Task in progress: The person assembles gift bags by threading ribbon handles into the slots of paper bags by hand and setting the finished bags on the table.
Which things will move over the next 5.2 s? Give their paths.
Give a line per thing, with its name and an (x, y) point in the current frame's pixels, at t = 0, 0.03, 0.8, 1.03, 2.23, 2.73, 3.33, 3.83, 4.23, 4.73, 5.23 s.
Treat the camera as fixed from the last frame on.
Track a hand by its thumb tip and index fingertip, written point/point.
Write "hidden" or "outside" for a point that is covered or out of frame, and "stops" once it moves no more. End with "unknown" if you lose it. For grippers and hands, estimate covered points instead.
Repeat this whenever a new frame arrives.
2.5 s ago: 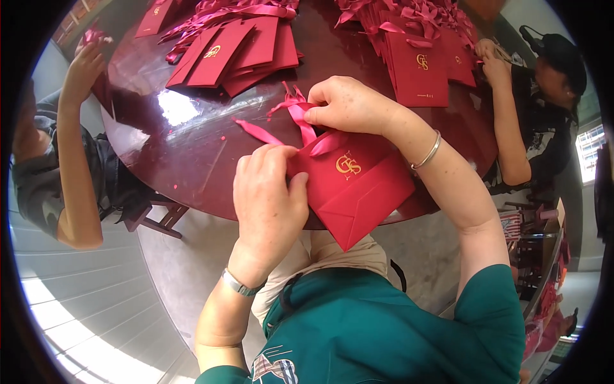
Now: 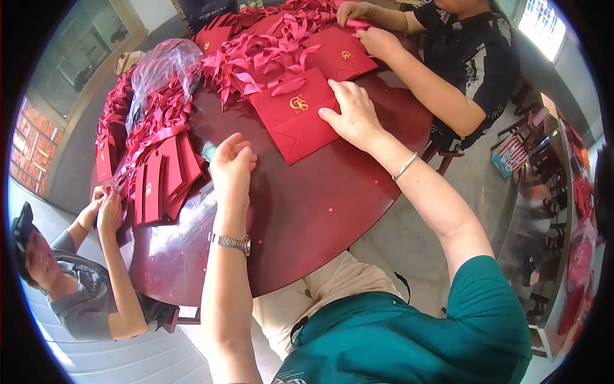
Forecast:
red paper gift bag with gold logo: (152, 187) (152, 187) (157, 185) (152, 187) (223, 243) (228, 246) (227, 247) (228, 245) (227, 249) (227, 251) (248, 252)
pink satin ribbon: hidden hidden (168, 132) (175, 125) (240, 187) (218, 182) (208, 183) (206, 183) (201, 189) (242, 171) (250, 175)
left hand: (244, 141)/(239, 128) (245, 146)/(240, 133) (174, 201)/(161, 196) (167, 201)/(153, 197) (190, 229)/(184, 224) (205, 227)/(197, 218) (205, 224)/(209, 207) (204, 217)/(211, 207) (200, 220)/(206, 210) (197, 216)/(201, 214) (206, 211)/(203, 201)
right hand: (324, 110)/(335, 79) (323, 110)/(333, 81) (189, 121)/(198, 115) (190, 107)/(196, 111) (257, 130)/(240, 124) (225, 211)/(215, 203) (219, 209)/(214, 204) (216, 210)/(215, 206) (210, 210)/(211, 205) (211, 220)/(212, 212) (212, 220)/(215, 213)

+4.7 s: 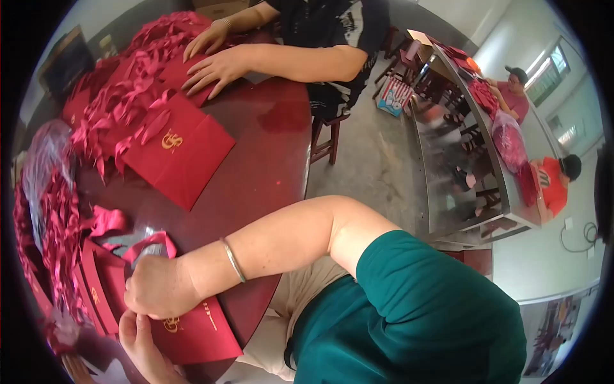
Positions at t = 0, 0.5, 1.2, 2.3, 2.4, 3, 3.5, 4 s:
red paper gift bag with gold logo: (187, 328) (204, 317) (211, 300) (212, 304) (216, 313) (216, 295) (214, 299) (178, 306)
pink satin ribbon: (153, 240) (163, 239) (158, 230) (180, 284) (179, 281) (182, 245) (190, 250) (163, 281)
left hand: (140, 309)/(142, 304) (144, 301)/(136, 292) (145, 300)/(140, 294) (161, 299)/(159, 290) (155, 298)/(153, 291) (124, 303)/(120, 298) (177, 324)/(168, 321) (153, 333)/(150, 331)
right hand: (154, 306)/(150, 297) (154, 304)/(154, 296) (145, 304)/(143, 290) (157, 288)/(151, 286) (161, 282)/(160, 280) (145, 226)/(143, 222) (136, 228)/(140, 217) (159, 250)/(167, 235)

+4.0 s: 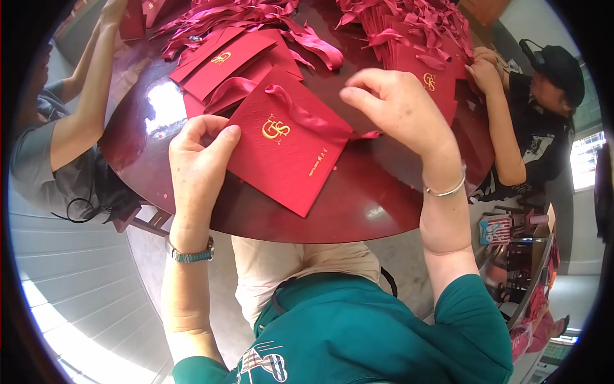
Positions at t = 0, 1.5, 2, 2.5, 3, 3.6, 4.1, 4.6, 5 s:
red paper gift bag with gold logo: (286, 142) (283, 156) (305, 139) (313, 140) (312, 136) (310, 136) (313, 141) (310, 118) (310, 117)
pink satin ribbon: (305, 115) (248, 83) (311, 67) (345, 82) (288, 62) (292, 50) (284, 83) (323, 63) (322, 62)
left hand: (234, 129)/(230, 126) (229, 146)/(241, 126) (256, 103)/(263, 96) (269, 90)/(267, 89) (266, 84)/(263, 87) (266, 110)/(264, 103) (271, 111)/(287, 98) (267, 95)/(277, 88) (274, 96)/(282, 90)
right hand: (344, 98)/(353, 99) (281, 127)/(263, 119) (287, 96)/(272, 90) (287, 88)/(277, 63) (289, 88)/(290, 85) (290, 84)/(297, 81) (285, 79)/(297, 78) (299, 96)/(305, 93) (298, 90)/(306, 90)

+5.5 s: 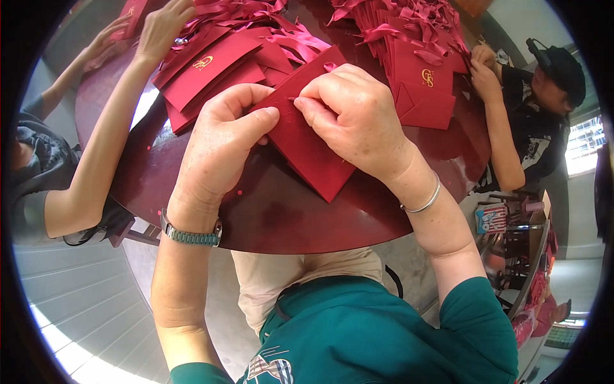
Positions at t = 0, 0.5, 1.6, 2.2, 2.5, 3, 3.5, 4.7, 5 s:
red paper gift bag with gold logo: (317, 131) (315, 143) (311, 124) (305, 144) (309, 149) (336, 155) (340, 158) (315, 156) (177, 160)
pink satin ribbon: (328, 68) (295, 62) (289, 97) (293, 124) (299, 127) (297, 120) (325, 117) (243, 90) (218, 84)
pink satin ribbon: hidden hidden hidden hidden hidden hidden hidden (324, 49) (308, 46)
left hand: (276, 107)/(281, 98) (267, 124)/(269, 108) (271, 110)/(268, 97) (276, 106)/(274, 121) (265, 97)/(267, 106) (226, 76)/(212, 80) (313, 103)/(311, 101) (239, 125)/(241, 123) (144, 119)/(149, 95)
right hand: (305, 102)/(312, 101) (294, 113)/(305, 114) (296, 73)/(289, 54) (285, 104)/(286, 103) (293, 110)/(296, 108) (341, 89)/(330, 83) (346, 87)/(346, 83) (333, 58)/(336, 49) (329, 53)/(331, 54)

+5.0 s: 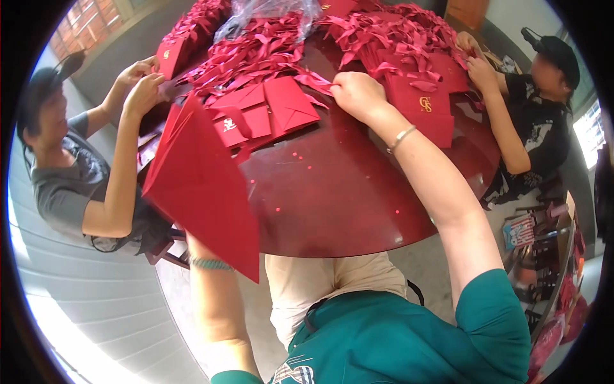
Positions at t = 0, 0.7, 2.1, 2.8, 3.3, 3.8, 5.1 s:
red paper gift bag with gold logo: (203, 184) (274, 186) (486, 211) (316, 183) (324, 187) (325, 191) (315, 194)
pink satin ribbon: (235, 123) (271, 134) hidden (286, 142) (276, 123) (278, 124) (290, 122)
pink satin ribbon: (317, 82) (307, 116) (306, 99) (317, 86) (342, 134) (328, 122) (320, 116)
left hand: (175, 150)/(179, 131) (216, 143)/(242, 120) (503, 229)/(509, 135) (289, 101)/(298, 103) (336, 135)/(330, 137) (342, 144)/(336, 145) (298, 152)/(303, 139)
right hand: (335, 87)/(338, 88) (310, 125)/(308, 119) (315, 108)/(319, 107) (311, 130)/(308, 109) (330, 110)/(322, 96) (329, 111)/(315, 112) (322, 140)/(318, 131)

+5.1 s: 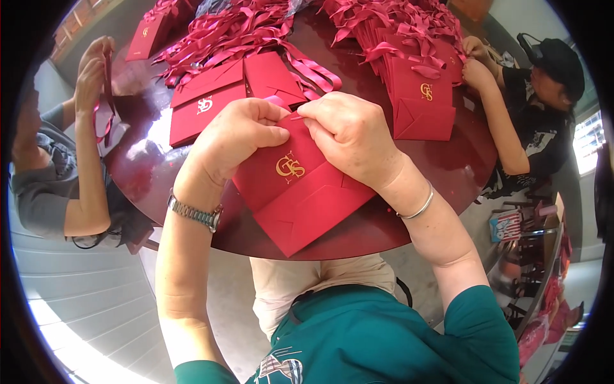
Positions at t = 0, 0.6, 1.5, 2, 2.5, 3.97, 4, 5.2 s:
red paper gift bag with gold logo: (301, 182) (306, 174) (311, 178) (304, 180) (317, 183) (318, 200) (317, 201) (310, 144)
pink satin ribbon: (273, 101) hidden hidden hidden hidden (250, 150) (247, 151) (269, 90)
pink satin ribbon: (309, 93) (323, 113) (296, 90) (303, 129) (330, 150) (333, 149) (335, 148) (348, 142)
left hand: (282, 134)/(288, 120) (290, 126)/(293, 124) (290, 125)/(293, 116) (279, 119)/(290, 122) (287, 123)/(291, 123) (265, 199)/(255, 186) (265, 200)/(255, 187) (265, 120)/(262, 118)
right hand: (311, 121)/(306, 111) (321, 114)/(314, 104) (307, 121)/(299, 118) (296, 140)/(292, 125) (303, 122)/(301, 116) (323, 89)/(324, 84) (325, 83)/(322, 78) (369, 141)/(373, 136)

